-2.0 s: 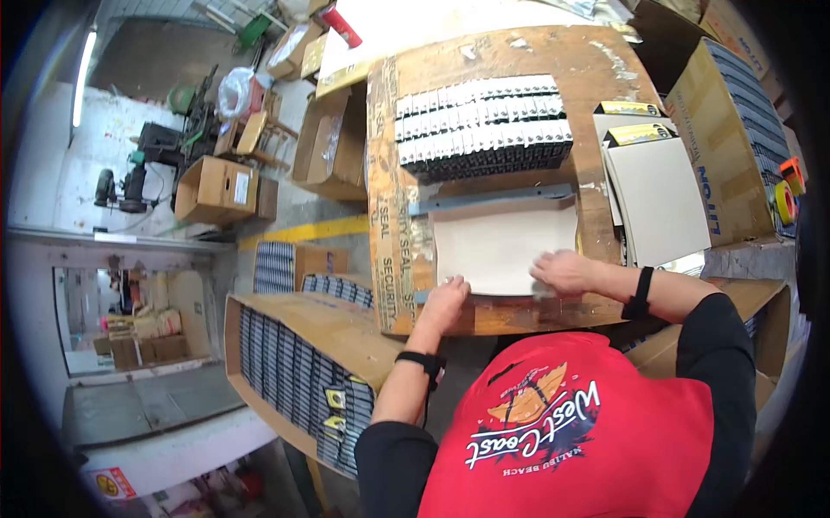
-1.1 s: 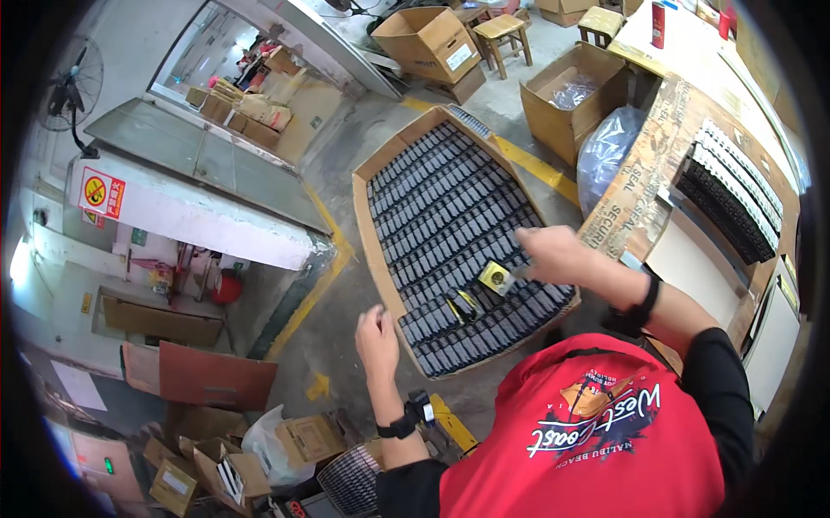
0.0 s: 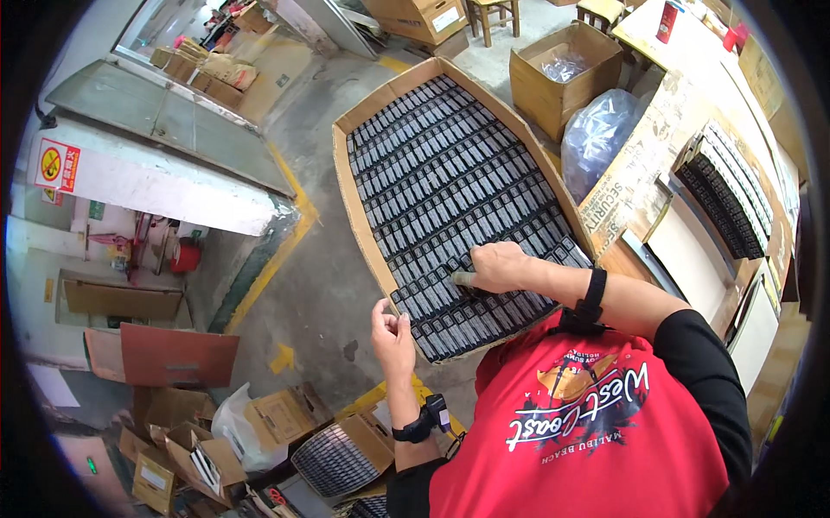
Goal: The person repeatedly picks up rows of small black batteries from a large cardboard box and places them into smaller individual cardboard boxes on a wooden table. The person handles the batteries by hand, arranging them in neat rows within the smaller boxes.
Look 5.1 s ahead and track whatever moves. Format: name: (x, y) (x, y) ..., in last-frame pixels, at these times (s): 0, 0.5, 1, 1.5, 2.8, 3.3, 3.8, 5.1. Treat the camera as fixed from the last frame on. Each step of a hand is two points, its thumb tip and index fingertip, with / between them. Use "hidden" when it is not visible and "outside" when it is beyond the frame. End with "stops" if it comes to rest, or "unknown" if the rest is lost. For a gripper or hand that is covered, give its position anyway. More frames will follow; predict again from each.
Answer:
row of black battery packs: (447, 289) (447, 289) (447, 289) (456, 283) (674, 238) (670, 231) (672, 225) hidden
yellow and black battery pack: (469, 272) (552, 247) (543, 217) hidden hidden hidden hidden hidden
left hand: (405, 316)/(389, 300) (398, 321)/(385, 304) (397, 297)/(394, 300) (417, 280)/(394, 267) (666, 216)/(662, 209) (663, 230)/(661, 202) (654, 222)/(654, 197) (677, 479)/(677, 474)
right hand: (455, 282)/(484, 269) (545, 260)/(566, 246) (550, 222)/(555, 210) (485, 268)/(501, 262) (696, 249)/(696, 252) (681, 258)/(695, 248) (681, 253)/(692, 246) (648, 506)/(646, 506)

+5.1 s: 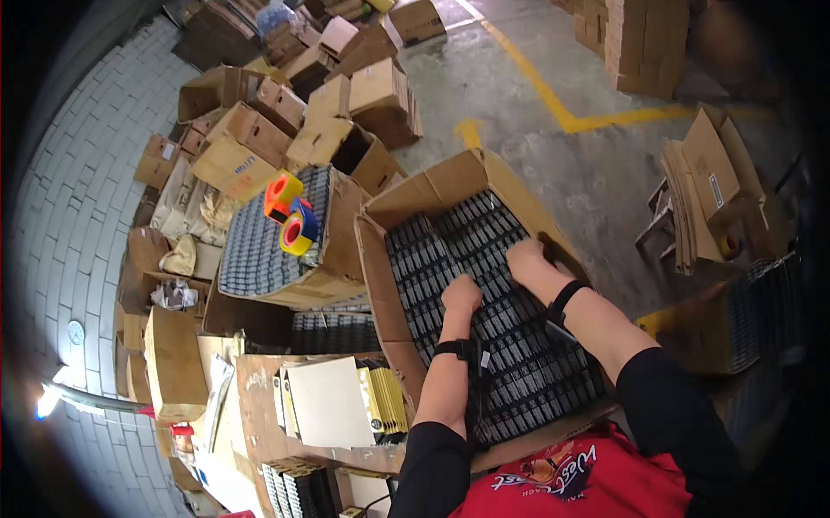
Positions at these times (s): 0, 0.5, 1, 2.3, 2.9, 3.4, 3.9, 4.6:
row of black battery packs: (490, 269) (490, 258) (314, 423) (341, 494) stops
row of black battery packs: hidden hidden hidden hidden (507, 302) (495, 302) (289, 478) outside
left hand: (472, 287)/(469, 287) (475, 267)/(456, 257) (304, 439)/(303, 434) (344, 456)/(348, 449) (483, 320)/(479, 314) (474, 299)/(461, 288) (308, 463)/(301, 460) outside
right hand: (521, 266)/(521, 260) (524, 232)/(534, 218) (332, 423)/(320, 392) (453, 343)/(453, 334) (532, 288)/(536, 282) (533, 256)/(547, 238) (323, 424)/(314, 397) (378, 508)/(381, 498)

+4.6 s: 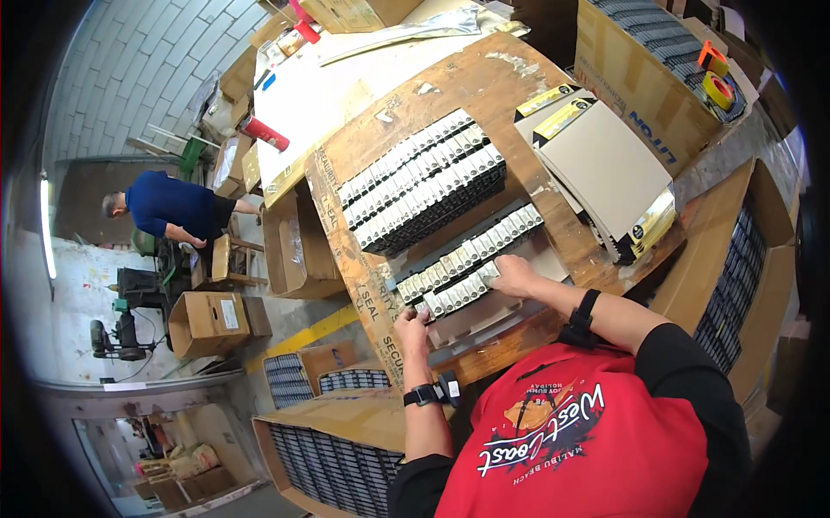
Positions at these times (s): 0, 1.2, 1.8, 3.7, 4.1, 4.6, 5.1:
yellow and black battery pack: hidden (415, 316) (428, 312) (744, 273) (756, 242) hidden hidden
left hand: (425, 309)/(425, 308) (421, 316)/(411, 318) (427, 312)/(424, 305) (736, 302)/(751, 273) (690, 295)/(692, 288) (513, 393)/(515, 381) (356, 510)/(359, 502)
right hand: (491, 281)/(501, 275) (484, 287)/(505, 280) (476, 288)/(499, 285) (751, 275)/(740, 281) (759, 239)/(755, 250) (753, 227)/(751, 229) (656, 198)/(643, 191)

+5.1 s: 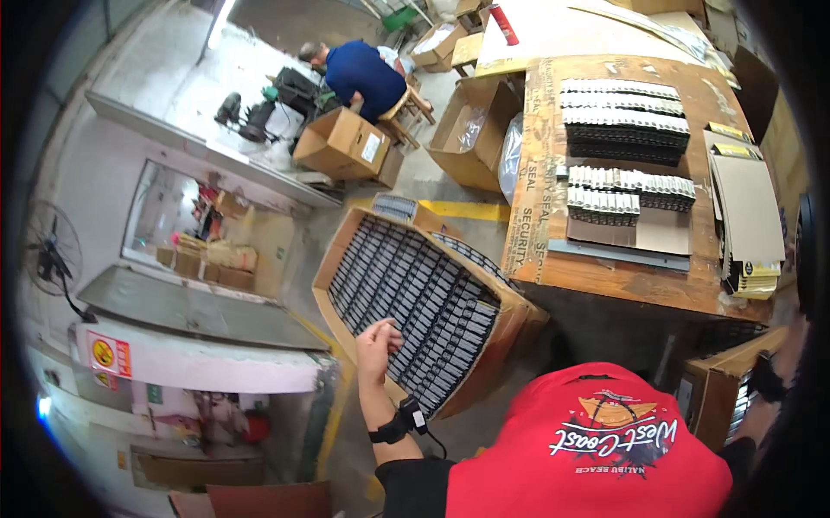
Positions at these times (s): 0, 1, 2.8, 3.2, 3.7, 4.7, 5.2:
row of black battery packs: (456, 356) (472, 359) (678, 247) (653, 226) (657, 208) stops
yellow and black battery pack: hidden hidden hidden hidden (705, 180) (437, 373) (437, 373)
left hand: (385, 326)/(394, 323) (453, 379)/(444, 368) (647, 251)/(642, 231) (632, 219)/(637, 236) (494, 238)/(505, 239) (347, 283)/(346, 283) (350, 263)/(349, 263)
right hand: (773, 218)/(767, 210) (487, 315)/(498, 312) (700, 249)/(698, 248) (686, 229)/(693, 230) (710, 187)/(709, 179) (387, 253)/(390, 247) (376, 232)/(380, 223)

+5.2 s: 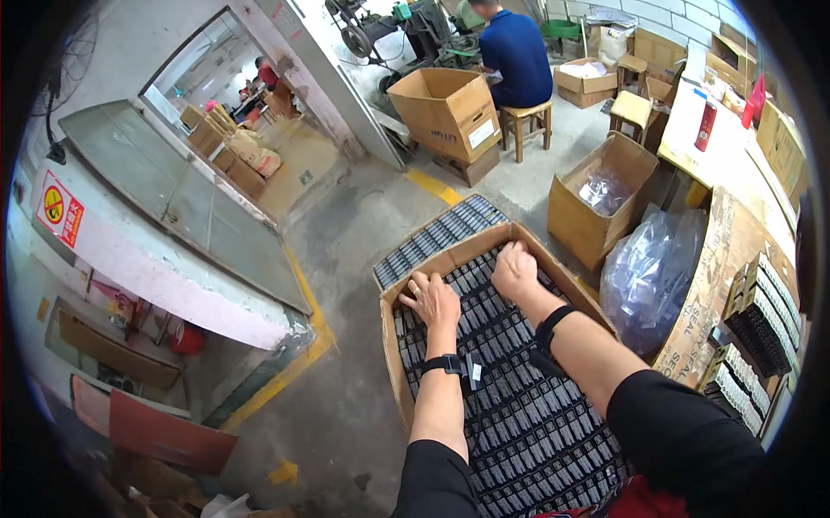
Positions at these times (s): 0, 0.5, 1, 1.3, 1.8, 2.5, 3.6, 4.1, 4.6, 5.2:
row of black battery packs: (467, 277) (465, 275) (471, 272) (468, 274) (471, 275) (466, 267) (520, 423) (516, 432) (730, 414) (700, 407)
yellow and black battery pack: hidden hidden hidden hidden hidden hidden (595, 445) (557, 488) stops
left hand: (439, 286)/(434, 284) (442, 287)/(435, 285) (442, 284)/(437, 286) (442, 286)/(439, 287) (452, 280)/(437, 280) (439, 294)/(416, 286) (474, 442)/(458, 429) (475, 441)/(462, 425) (689, 446)/(690, 410) (682, 393)/(672, 396)
right hand: (499, 267)/(508, 256) (505, 269)/(504, 250) (507, 263)/(508, 252) (497, 255)/(498, 257) (501, 258)/(503, 255) (506, 278)/(503, 245) (593, 452)/(600, 437) (555, 442)/(560, 407) (721, 440)/(746, 408) (712, 416)/(705, 426)

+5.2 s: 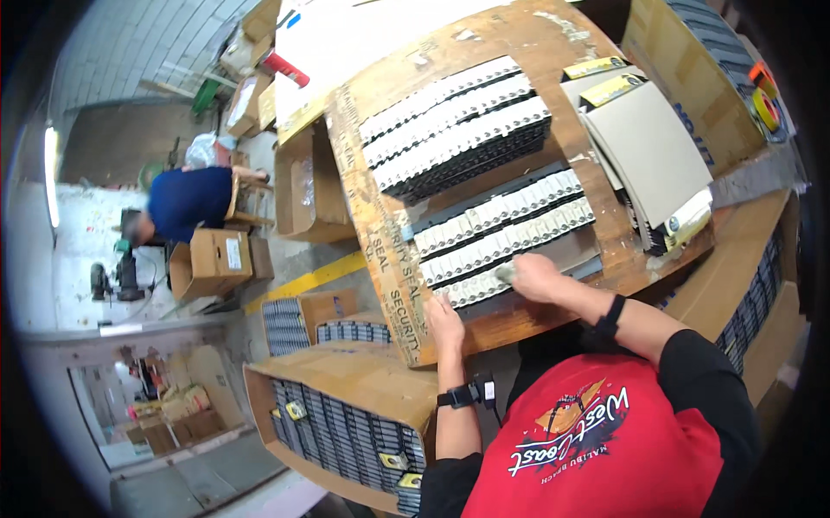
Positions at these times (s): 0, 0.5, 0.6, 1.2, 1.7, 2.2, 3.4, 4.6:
row of black battery packs: hidden hidden hidden (735, 351) (726, 343) (771, 347) (555, 261) (566, 259)
left hand: (445, 297)/(444, 303) (402, 255)/(402, 251) (421, 230)/(419, 223) (737, 331)/(735, 324) (721, 329)/(719, 318) (759, 330)/(764, 307) (533, 286)/(521, 294) (420, 277)/(431, 273)
right hand: (503, 274)/(518, 277) (530, 281)/(534, 278) (558, 287)/(563, 282) (734, 357)/(733, 356) (728, 353)/(724, 351) (776, 356)/(776, 364) (580, 228)/(599, 232) (590, 220)/(584, 203)

